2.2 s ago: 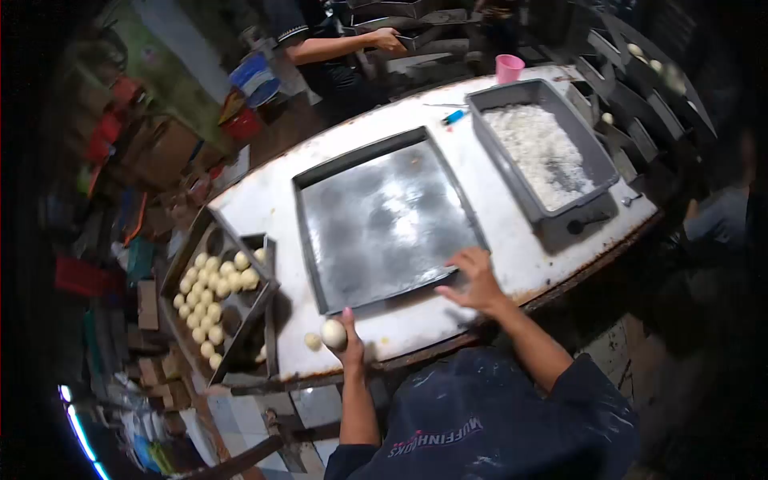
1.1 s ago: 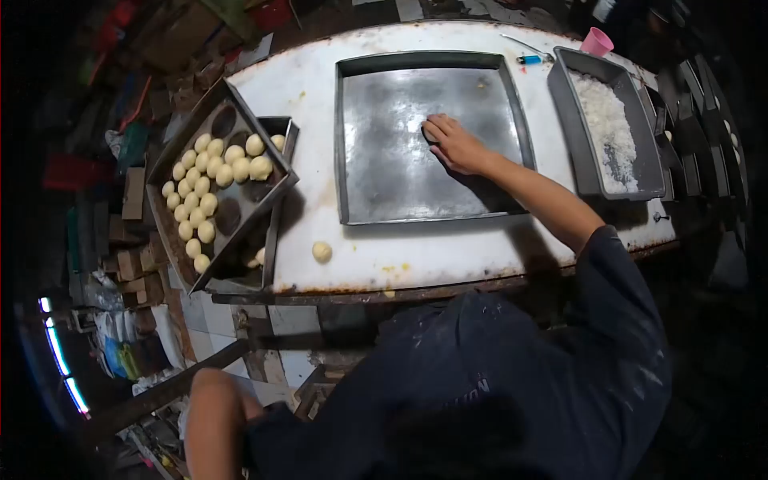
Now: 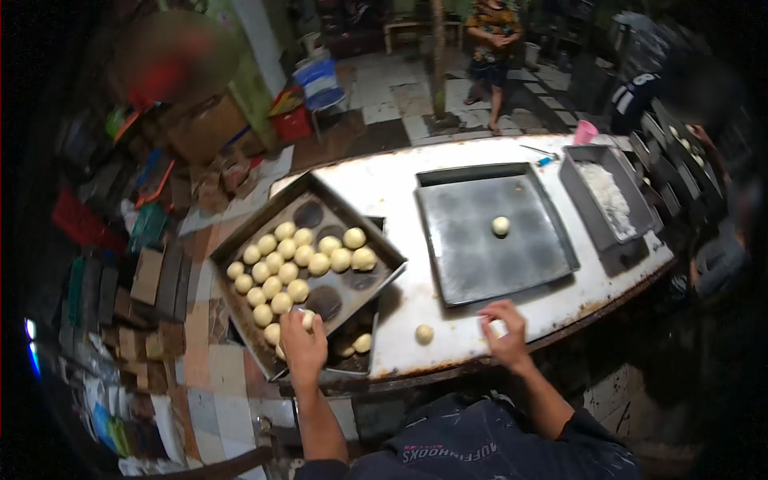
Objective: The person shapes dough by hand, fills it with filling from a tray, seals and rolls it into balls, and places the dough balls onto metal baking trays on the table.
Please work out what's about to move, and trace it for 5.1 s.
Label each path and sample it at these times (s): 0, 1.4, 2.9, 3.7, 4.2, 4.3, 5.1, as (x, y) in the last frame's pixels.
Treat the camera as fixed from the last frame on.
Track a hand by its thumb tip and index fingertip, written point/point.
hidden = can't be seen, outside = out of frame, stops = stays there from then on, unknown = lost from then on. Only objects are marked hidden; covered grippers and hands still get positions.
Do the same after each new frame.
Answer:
pale dough ball: (308, 319) (612, 236) (614, 261) (622, 372) (482, 424) (476, 423) (538, 274)
left hand: (323, 317)/(310, 314) (609, 230)/(611, 229) (612, 255)/(610, 248) (622, 382)/(613, 360) (503, 428)/(472, 400) (465, 440)/(467, 408) (540, 267)/(538, 269)
right hand: (484, 317)/(481, 310) (610, 207)/(605, 200) (634, 262)/(628, 247) (634, 368)/(636, 355) (499, 428)/(503, 413) (494, 418)/(499, 403) (558, 264)/(554, 247)

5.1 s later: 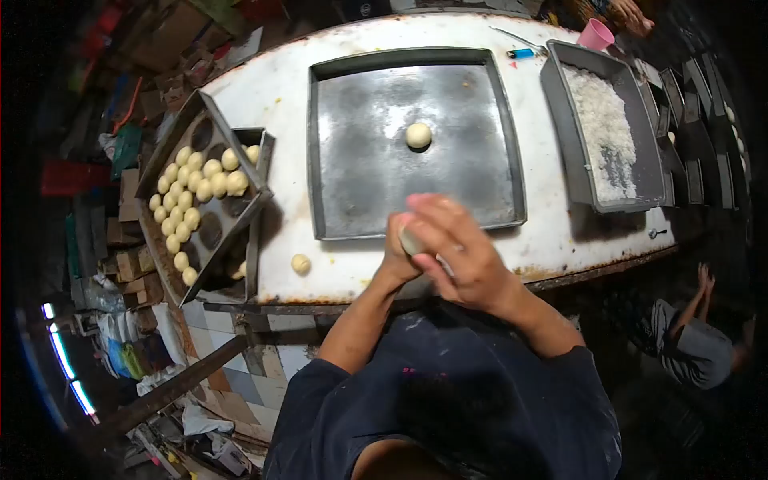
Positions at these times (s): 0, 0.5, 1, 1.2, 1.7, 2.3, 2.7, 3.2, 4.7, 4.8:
pale dough ball: (413, 240) (465, 132) (475, 129) stops
pale dough ball: (192, 218) (192, 218) (192, 217) (197, 219) (496, 360) (609, 304) (584, 213) (542, 174) (534, 345) (483, 389)
left hand: (439, 219)/(435, 220) (380, 243)/(375, 219) (186, 218)/(179, 218) (198, 222)/(187, 219) (498, 395)/(511, 339) (628, 318)/(623, 313) (599, 208)/(601, 201) (555, 159)/(530, 140) (553, 381)/(538, 353) (496, 431)/(493, 375)
right hand: (424, 249)/(415, 223) (459, 145)/(460, 115) (319, 237)/(306, 226) (314, 271)/(304, 262) (489, 394)/(521, 376) (645, 312)/(638, 292) (620, 171)/(617, 162) (588, 156)/(582, 145) (559, 384)/(569, 375) (524, 428)/(532, 429)

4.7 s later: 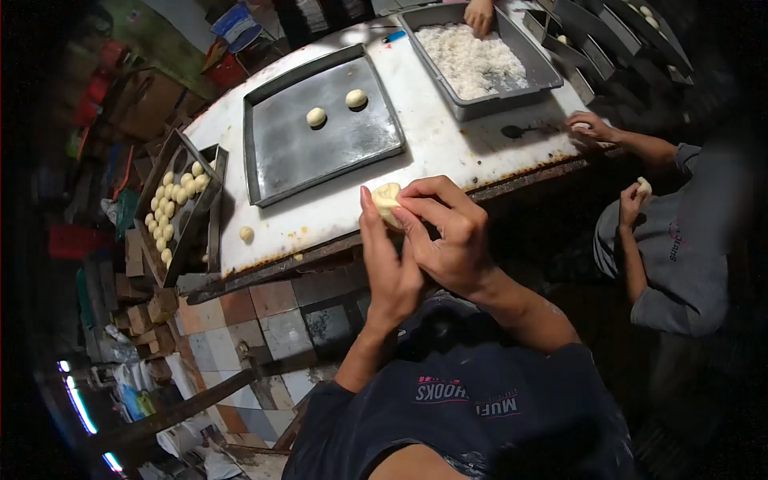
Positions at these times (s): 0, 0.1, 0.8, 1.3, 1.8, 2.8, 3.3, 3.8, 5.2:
pale dough ball: (388, 203) (330, 241) (207, 289) (230, 215) (317, 194) (316, 153) stops
pale dough ball: (167, 257) (167, 257) (167, 257) (167, 257) (167, 257) (176, 264) (240, 209) (502, 213) hidden
left hand: (410, 225)/(362, 186) (320, 262)/(319, 212) (175, 295)/(182, 277) (224, 189)/(219, 161) (327, 175)/(324, 173) (176, 258)/(160, 264) (253, 217)/(234, 192) (496, 228)/(490, 187) unknown
right hand: (399, 212)/(402, 195) (342, 247)/(342, 238) (188, 284)/(179, 268) (228, 198)/(215, 185) (293, 171)/(284, 163) (246, 198)/(237, 192) (285, 229)/(285, 211) (516, 209)/(516, 179) (468, 71)/(464, 68)

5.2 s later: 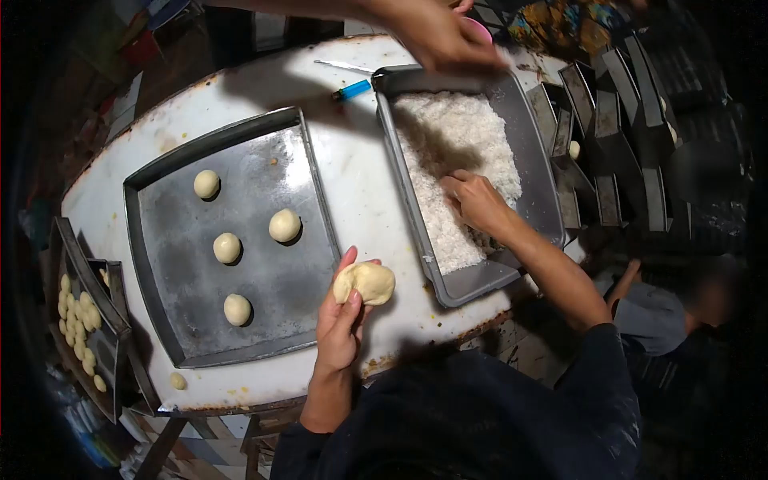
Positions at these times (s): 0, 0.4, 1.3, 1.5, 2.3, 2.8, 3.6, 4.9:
pale dough ball: hidden (429, 242) (457, 370) (448, 451) outside outside (288, 294) (298, 287)
pale dough ball: hidden hidden hidden hidden (87, 324) (87, 324) (87, 324) (301, 469)
right hand: (455, 195)/(450, 185) (481, 192)/(473, 181) (482, 380)/(480, 364) (467, 460)/(475, 457) outside outside (282, 315)/(283, 279) outside

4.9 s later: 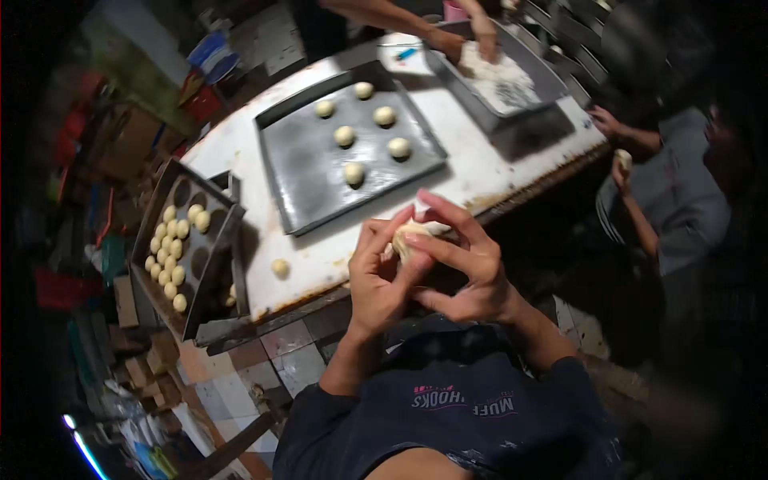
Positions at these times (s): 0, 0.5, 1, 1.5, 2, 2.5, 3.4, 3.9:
pale dough ball: (410, 240) (519, 191) (458, 135) (434, 124) (476, 88) (480, 83) (525, 127) (474, 230)
left hand: (434, 263)/(402, 198) (540, 186)/(538, 183) (447, 110)/(460, 113) (425, 103)/(425, 103) (469, 74)/(472, 76) (485, 69)/(486, 69) (532, 114)/(525, 101) (511, 233)/(490, 197)
right hand: (425, 272)/(418, 227) (554, 157)/(536, 162) (489, 86)/(486, 83) (494, 97)/(489, 95) (501, 70)/(497, 71) (505, 89)/(495, 68) (561, 115)/(566, 105) (519, 243)/(524, 211)

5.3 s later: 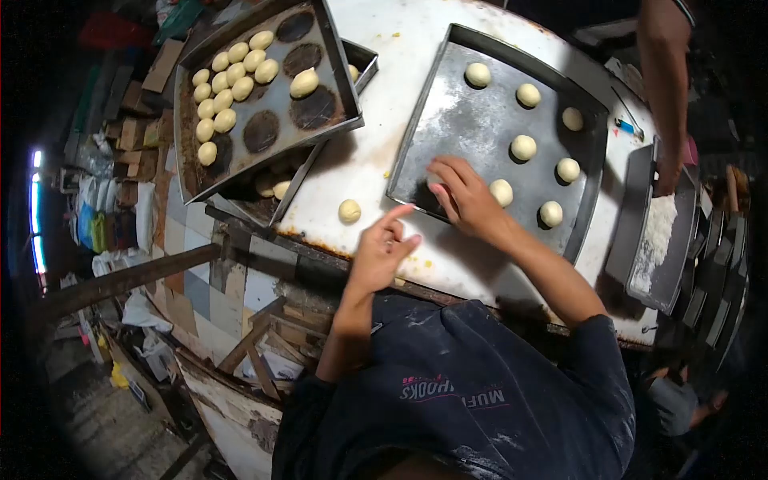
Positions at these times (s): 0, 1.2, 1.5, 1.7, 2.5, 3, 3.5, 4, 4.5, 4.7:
pale dough ball: hidden (494, 369) (561, 441) (586, 413) (629, 259) (618, 244) (641, 256) (661, 245) stops
left hand: (418, 237)/(413, 210) (478, 388)/(503, 322) (552, 441)/(580, 420) (586, 426)/(599, 403) (634, 263)/(627, 242) (620, 245)/(617, 228) (643, 252)/(642, 240) (666, 243)/(665, 240) (663, 229)/(663, 223) (665, 232)/(666, 225)
right hand: (435, 196)/(430, 173) (473, 378)/(509, 364) (569, 450)/(581, 433) (604, 415)/(601, 399) (641, 243)/(643, 225) (638, 252)/(637, 238) (643, 249)/(641, 242) (670, 270)/(680, 253) (689, 275)/(689, 250) (669, 259)/(666, 252)

